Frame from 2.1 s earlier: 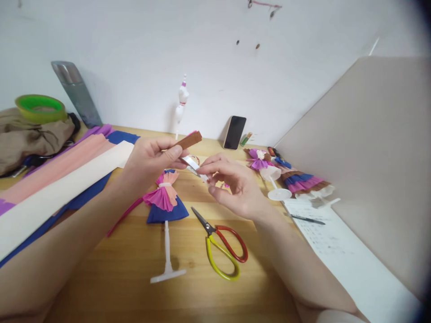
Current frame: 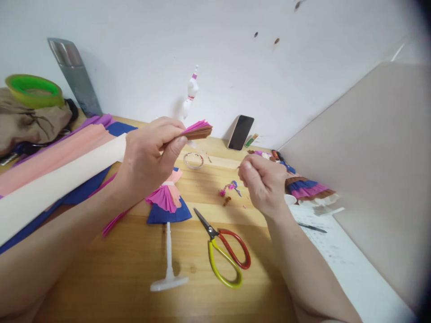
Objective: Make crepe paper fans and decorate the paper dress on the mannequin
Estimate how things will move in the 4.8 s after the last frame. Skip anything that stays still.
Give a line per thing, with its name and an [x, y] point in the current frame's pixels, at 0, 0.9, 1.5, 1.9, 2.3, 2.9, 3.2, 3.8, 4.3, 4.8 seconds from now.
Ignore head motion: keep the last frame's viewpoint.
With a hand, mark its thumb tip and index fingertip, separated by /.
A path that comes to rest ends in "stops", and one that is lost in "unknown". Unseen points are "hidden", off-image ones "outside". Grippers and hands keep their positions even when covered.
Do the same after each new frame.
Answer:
folded brown and magenta crepe paper fan: [193, 133] [196, 143] [213, 164] [211, 161] [210, 161] [212, 165] [211, 164] [210, 163] [202, 184] [202, 182]
white tape roll: [185, 147] [206, 171] [210, 176] [204, 180] [204, 180] [202, 185] [202, 185] [207, 187] [217, 187] [218, 181]
left hand: [184, 138]/[196, 143] [198, 153]/[201, 160] [202, 168]/[206, 178] [203, 166]/[210, 171] [203, 165]/[211, 168] [206, 169]/[209, 184] [203, 169]/[209, 181] [203, 168]/[205, 182] [193, 173]/[200, 186] [191, 176]/[184, 189]
right hand: [240, 161]/[244, 181] [214, 175]/[211, 185] [208, 173]/[213, 186] [204, 172]/[205, 184] [202, 171]/[201, 178] [204, 172]/[202, 186] [204, 172]/[202, 188] [205, 173]/[206, 187] [209, 172]/[212, 185] [209, 177]/[214, 190]

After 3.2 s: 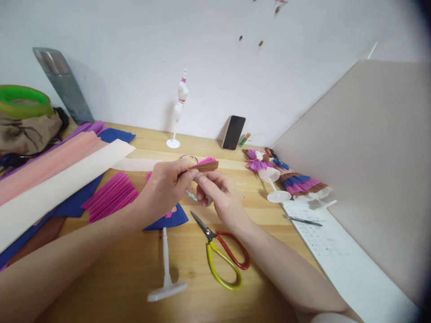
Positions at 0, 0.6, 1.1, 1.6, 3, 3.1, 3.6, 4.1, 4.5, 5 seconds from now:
folded brown and magenta crepe paper fan: [202, 166] [202, 166] [193, 188] [196, 185] [193, 161] [193, 160] [192, 161] [193, 165] [196, 168] [205, 171]
white tape roll: [195, 188] [200, 189] [210, 189] [211, 183] [200, 203] [198, 203] [199, 197] [202, 196] [200, 197] [192, 188]
left hand: [195, 172]/[202, 183] [194, 171]/[197, 185] [184, 177]/[191, 190] [183, 180]/[178, 193] [184, 167]/[183, 172] [183, 164]/[183, 171] [187, 165]/[187, 175] [190, 172]/[189, 180] [188, 172]/[185, 183] [194, 170]/[199, 179]
right hand: [195, 175]/[195, 191] [196, 176]/[200, 190] [201, 174]/[206, 187] [203, 180]/[207, 192] [200, 185]/[191, 173] [196, 185]/[188, 176] [197, 183]/[187, 180] [200, 181]/[189, 180] [197, 184]/[189, 182] [200, 186]/[206, 146]

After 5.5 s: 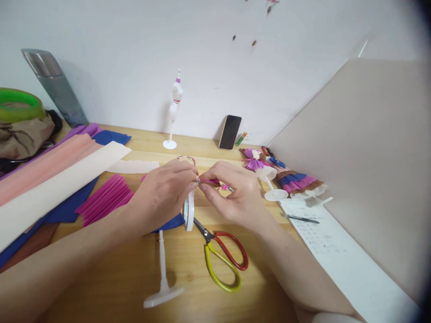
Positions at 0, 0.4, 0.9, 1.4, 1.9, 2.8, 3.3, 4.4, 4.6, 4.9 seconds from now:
folded brown and magenta crepe paper fan: [204, 181] [205, 181] [203, 182] [202, 184] [203, 186] [200, 167] [192, 160] [191, 159] stops
white tape roll: [189, 210] [195, 212] [195, 214] [194, 214] [195, 215] [185, 202] [197, 203] [202, 203] [202, 206] [203, 200]
left hand: [194, 179]/[196, 188] [190, 186]/[186, 195] [187, 191]/[177, 199] [190, 187]/[186, 200] [195, 189]/[190, 203] [187, 173]/[183, 188] [178, 165]/[177, 172] [170, 170]/[169, 174] [174, 167]/[169, 176] [179, 163]/[168, 183]
right hand: [207, 183]/[203, 190] [203, 182]/[206, 189] [206, 183]/[208, 191] [200, 185]/[203, 192] [202, 189]/[206, 192] [192, 195]/[182, 189] [192, 198]/[191, 195] [204, 180]/[205, 196] [197, 184]/[202, 203] [193, 182]/[197, 196]

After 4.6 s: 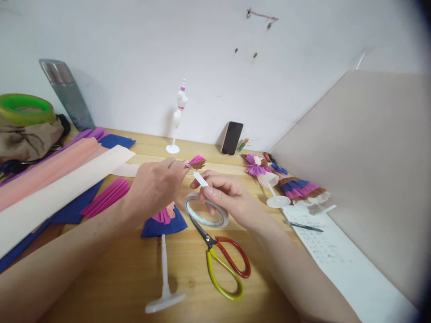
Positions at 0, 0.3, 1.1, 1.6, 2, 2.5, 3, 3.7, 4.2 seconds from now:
folded brown and magenta crepe paper fan: [193, 162] [193, 163] [196, 164] [200, 168] [201, 170] [206, 191] [211, 204] [220, 216] [221, 214]
white tape roll: [206, 210] [207, 204] [206, 207] [207, 203] [205, 205] [203, 223] [214, 225] [212, 235] [213, 238]
left hand: [178, 171]/[174, 180] [183, 167]/[173, 187] [192, 171]/[192, 183] [198, 173]/[198, 187] [199, 178]/[195, 190] [197, 192]/[194, 205] [194, 194]/[193, 207] [207, 206]/[208, 218] [214, 214]/[199, 231]
right hand: [202, 188]/[206, 207] [197, 187]/[200, 201] [198, 184]/[201, 195] [197, 182]/[195, 192] [196, 185]/[191, 191] [206, 183]/[205, 196] [199, 205]/[208, 213] [212, 202]/[210, 199] [207, 211]/[221, 211]

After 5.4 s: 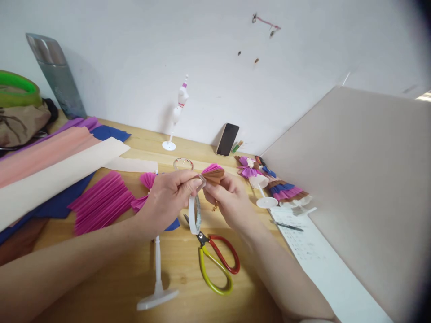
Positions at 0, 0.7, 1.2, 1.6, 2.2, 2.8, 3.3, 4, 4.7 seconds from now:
folded brown and magenta crepe paper fan: [209, 175] [200, 165] [196, 163] [198, 166] [200, 172] [200, 170] [199, 171] [200, 173] [197, 178]
white tape roll: [195, 214] [192, 216] [198, 212] [189, 209] [187, 210] [190, 211] [191, 210] [189, 211] [186, 212]
left hand: [198, 180]/[194, 197] [189, 170]/[189, 184] [190, 167]/[188, 182] [190, 171]/[187, 186] [191, 176]/[181, 193] [192, 176]/[182, 192] [194, 176]/[183, 195] [193, 178]/[189, 195] [188, 187]/[183, 197]
right hand: [202, 183]/[203, 188] [186, 194]/[183, 189] [195, 184]/[193, 182] [196, 184]/[204, 176] [193, 184]/[195, 186] [202, 180]/[203, 190] [201, 181]/[197, 186] [201, 181]/[201, 189] [201, 185]/[201, 192]

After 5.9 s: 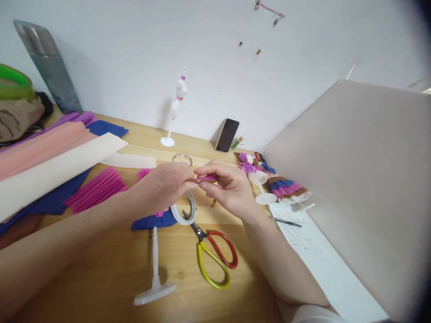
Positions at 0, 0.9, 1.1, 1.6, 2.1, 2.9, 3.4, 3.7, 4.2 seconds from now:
folded brown and magenta crepe paper fan: [203, 179] [205, 165] [205, 164] [201, 165] [198, 166] [195, 168] [193, 168] [195, 166] [198, 167]
white tape roll: [183, 206] [188, 205] [190, 208] [192, 211] [192, 215] [193, 220] [194, 222] [192, 220] [190, 214]
left hand: [193, 181]/[190, 188] [194, 180]/[198, 176] [206, 188]/[204, 192] [200, 178]/[197, 195] [200, 174]/[194, 190] [198, 178]/[198, 193] [199, 178]/[197, 194] stops
right hand: [200, 181]/[195, 176] [210, 171]/[213, 163] [210, 169]/[212, 163] [208, 168]/[205, 165] [204, 171]/[202, 166] [205, 172]/[196, 169] [204, 173]/[194, 169] [205, 172]/[196, 168] [207, 171]/[200, 168]

